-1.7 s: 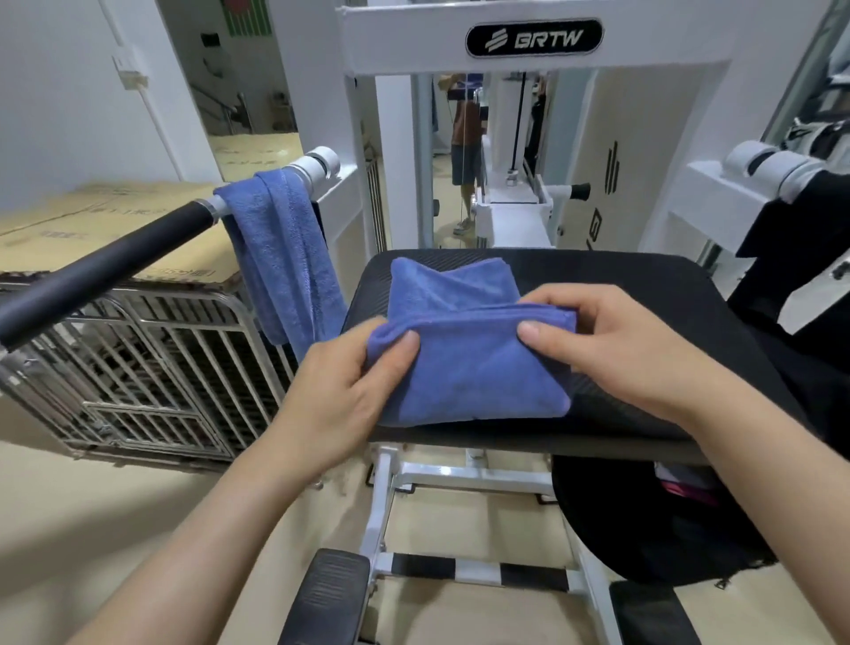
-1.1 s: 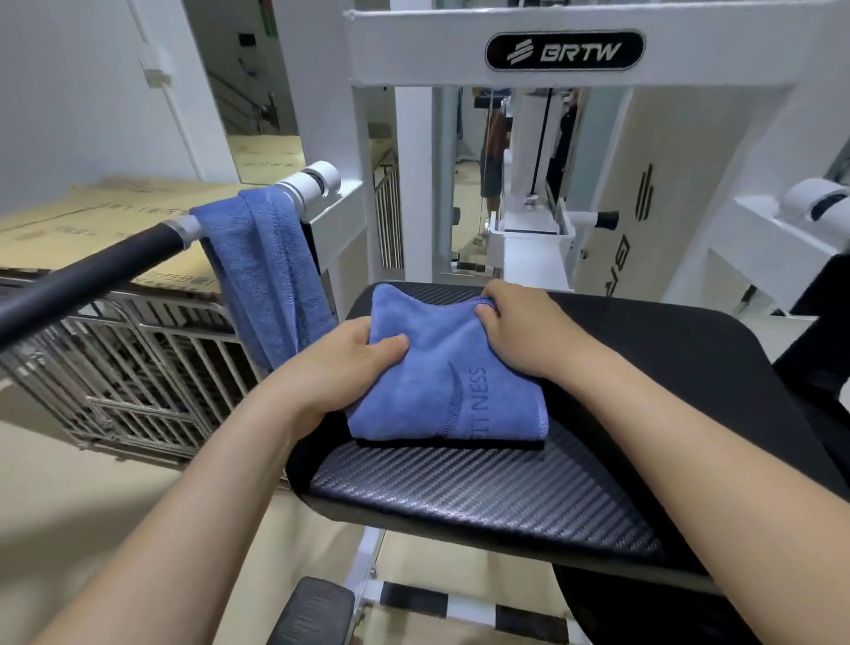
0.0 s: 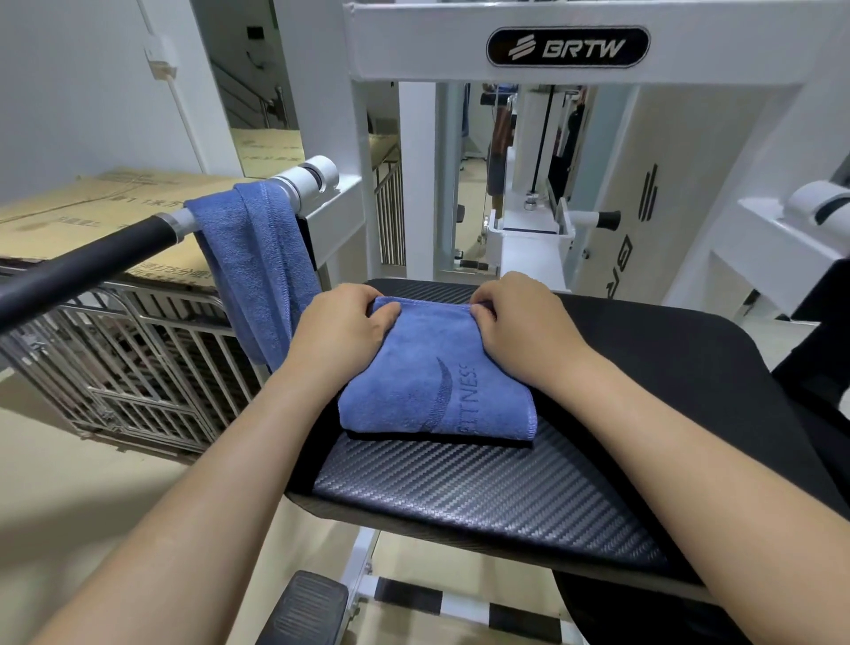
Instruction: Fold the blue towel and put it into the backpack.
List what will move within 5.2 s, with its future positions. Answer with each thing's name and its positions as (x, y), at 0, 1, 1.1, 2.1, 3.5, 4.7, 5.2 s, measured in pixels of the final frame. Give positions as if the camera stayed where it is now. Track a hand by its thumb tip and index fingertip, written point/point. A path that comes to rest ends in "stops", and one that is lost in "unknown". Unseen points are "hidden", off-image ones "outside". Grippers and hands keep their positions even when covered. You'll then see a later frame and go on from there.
blue towel: (436, 372) (451, 390) (452, 404) outside (779, 585) outside outside
black backpack: (804, 439) (804, 439) (804, 439) (804, 439) outside outside outside
left hand: (392, 297)/(377, 319) (367, 388)/(367, 365) (344, 427)/(361, 394) outside outside unknown
right hand: (475, 297)/(473, 305) (422, 296)/(412, 305) (435, 306)/(418, 315) outside outside/(814, 573) outside outside

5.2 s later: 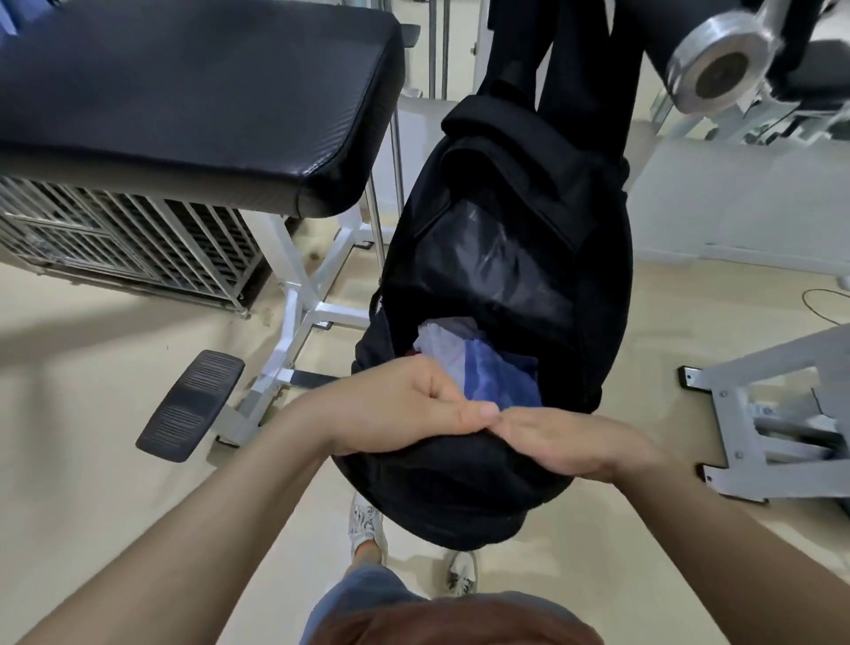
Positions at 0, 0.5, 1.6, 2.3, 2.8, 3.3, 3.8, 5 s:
blue towel: (502, 376) (502, 376) (502, 376) (502, 376) (540, 396) (537, 394) (542, 378) hidden
black backpack: (494, 319) (509, 323) (508, 345) (500, 329) (506, 329) (499, 333) (504, 326) (324, 293)
left hand: (502, 405)/(427, 431) (503, 359)/(480, 360) (483, 350)/(457, 330) (474, 346)/(476, 331) (516, 399)/(524, 388) (508, 405)/(521, 389) (451, 416)/(402, 436) outside
right hand: (458, 422)/(446, 446) (483, 477)/(531, 499) (524, 490)/(541, 512) (486, 468)/(504, 484) (476, 479)/(505, 481) (480, 482)/(510, 497) (469, 463)/(508, 483) outside

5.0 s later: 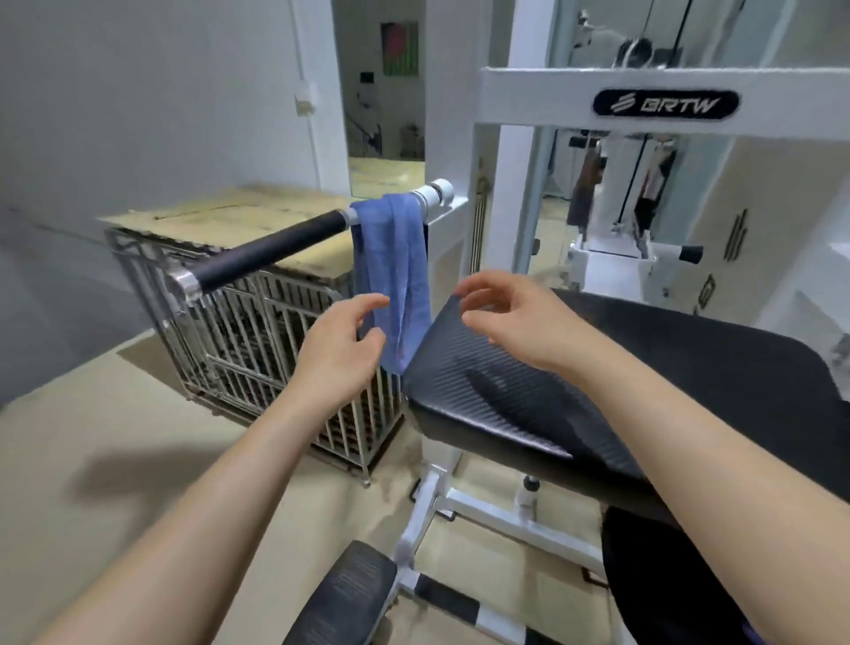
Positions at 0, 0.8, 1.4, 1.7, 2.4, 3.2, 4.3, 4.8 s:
blue towel: (392, 273) (400, 280) (281, 491) (248, 526) (511, 450) (579, 394) (608, 400) (726, 417)
left hand: (375, 325)/(388, 291) (378, 243)/(404, 220) (326, 427)/(295, 409) (263, 444)/(273, 423) (386, 365)/(379, 356) (490, 272)/(507, 262) (835, 546)/(815, 508) outside
right hand: (465, 311)/(449, 291) (381, 254)/(388, 266) (337, 397)/(350, 404) (354, 444)/(352, 479) (651, 409)/(660, 418) (666, 296)/(697, 307) (824, 334)/(836, 356) outside/(848, 305)

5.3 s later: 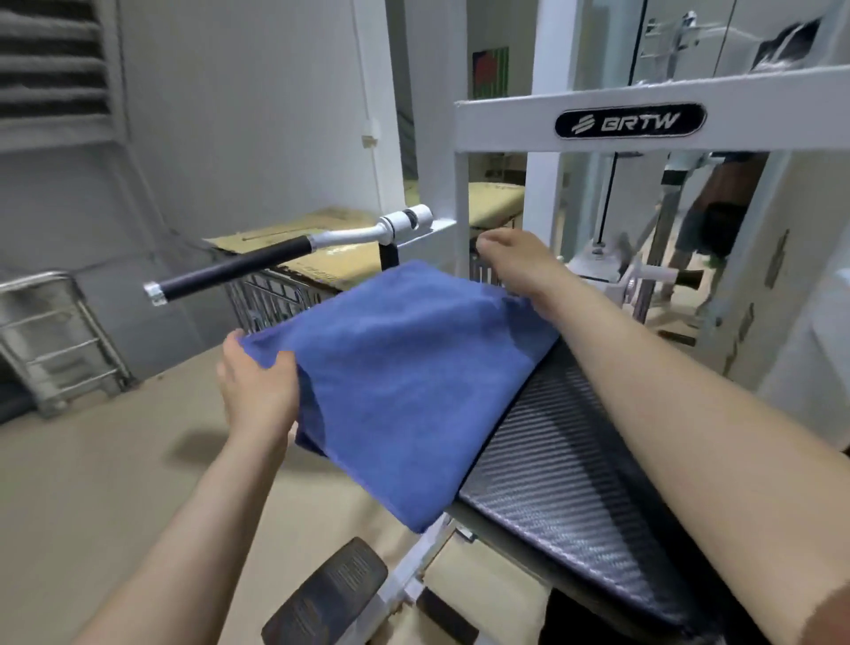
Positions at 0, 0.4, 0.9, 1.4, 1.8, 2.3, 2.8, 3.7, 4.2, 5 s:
blue towel: (398, 379) (415, 375) (515, 426) (569, 463) (568, 443) (554, 432) (515, 447) (505, 440) (465, 417) (433, 249)
left hand: (284, 358)/(266, 336) (471, 463)/(449, 458) (654, 528)/(658, 535) (471, 397)/(440, 400) (475, 396)/(464, 383) (476, 437)/(476, 354) (389, 416)/(404, 376) (380, 440)/(351, 449) (337, 417)/(340, 408) (371, 285)/(365, 279)
right hand: (479, 242)/(470, 255) (517, 312)/(530, 319) (662, 315)/(680, 332) (522, 329)/(479, 331) (510, 331)/(504, 335) (490, 312)/(471, 305) (452, 314)/(450, 318) (453, 327)/(440, 329) (462, 315)/(460, 318) (575, 235)/(559, 240)

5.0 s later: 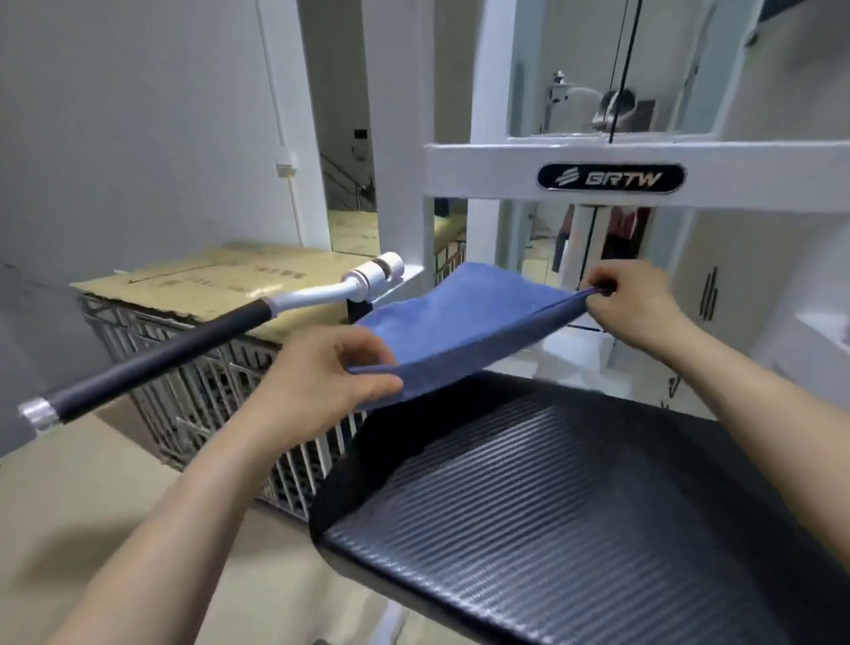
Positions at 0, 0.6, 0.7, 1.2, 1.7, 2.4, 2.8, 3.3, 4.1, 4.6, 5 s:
blue towel: (458, 323) (580, 520) (595, 530) (613, 552) (591, 560) outside (552, 549) (537, 524) (531, 518) (530, 508) (513, 550)
left hand: (399, 380)/(396, 376) outside outside (394, 622)/(408, 599) outside/(426, 631) outside (408, 425)/(418, 452) (425, 418)/(422, 424) (459, 565)/(463, 539) (429, 537)/(462, 532) (423, 626)/(432, 631)
right hand: (600, 298)/(586, 304) (716, 403)/(679, 402) (718, 406)/(676, 389) outside outside outside (704, 485)/(696, 494) (653, 455)/(669, 453) (480, 420)/(472, 372) outside/(549, 594) outside

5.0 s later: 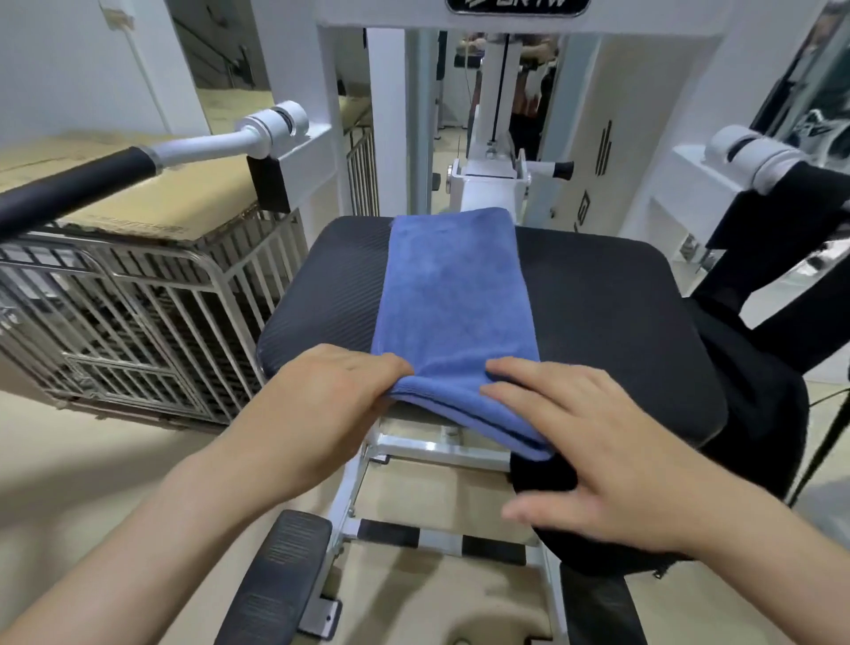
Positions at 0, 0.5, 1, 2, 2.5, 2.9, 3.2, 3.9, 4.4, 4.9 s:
blue towel: (454, 326) (451, 324) (425, 313) (429, 314) (430, 315) (438, 313) (432, 228) (696, 636) (794, 520) (718, 490)
black backpack: (737, 446) (737, 446) (737, 446) (737, 446) (737, 446) (737, 446) (737, 446) (737, 446) (737, 446) outside
left hand: (385, 392)/(392, 403) (401, 287)/(402, 320) (397, 301)/(358, 217) (372, 264)/(376, 252) (394, 268)/(385, 257) (416, 276)/(410, 240) (338, 216)/(403, 253) (599, 515)/(622, 587) (559, 553)/(582, 494) (701, 578)/(667, 572)
right hand: (506, 482)/(490, 400) (497, 285)/(481, 288) (447, 236)/(450, 254) (457, 236)/(445, 235) (448, 251)/(452, 256) (396, 295)/(413, 261) (464, 183)/(468, 207) (732, 594)/(693, 530) (810, 498)/(794, 469) (732, 481)/(689, 449)

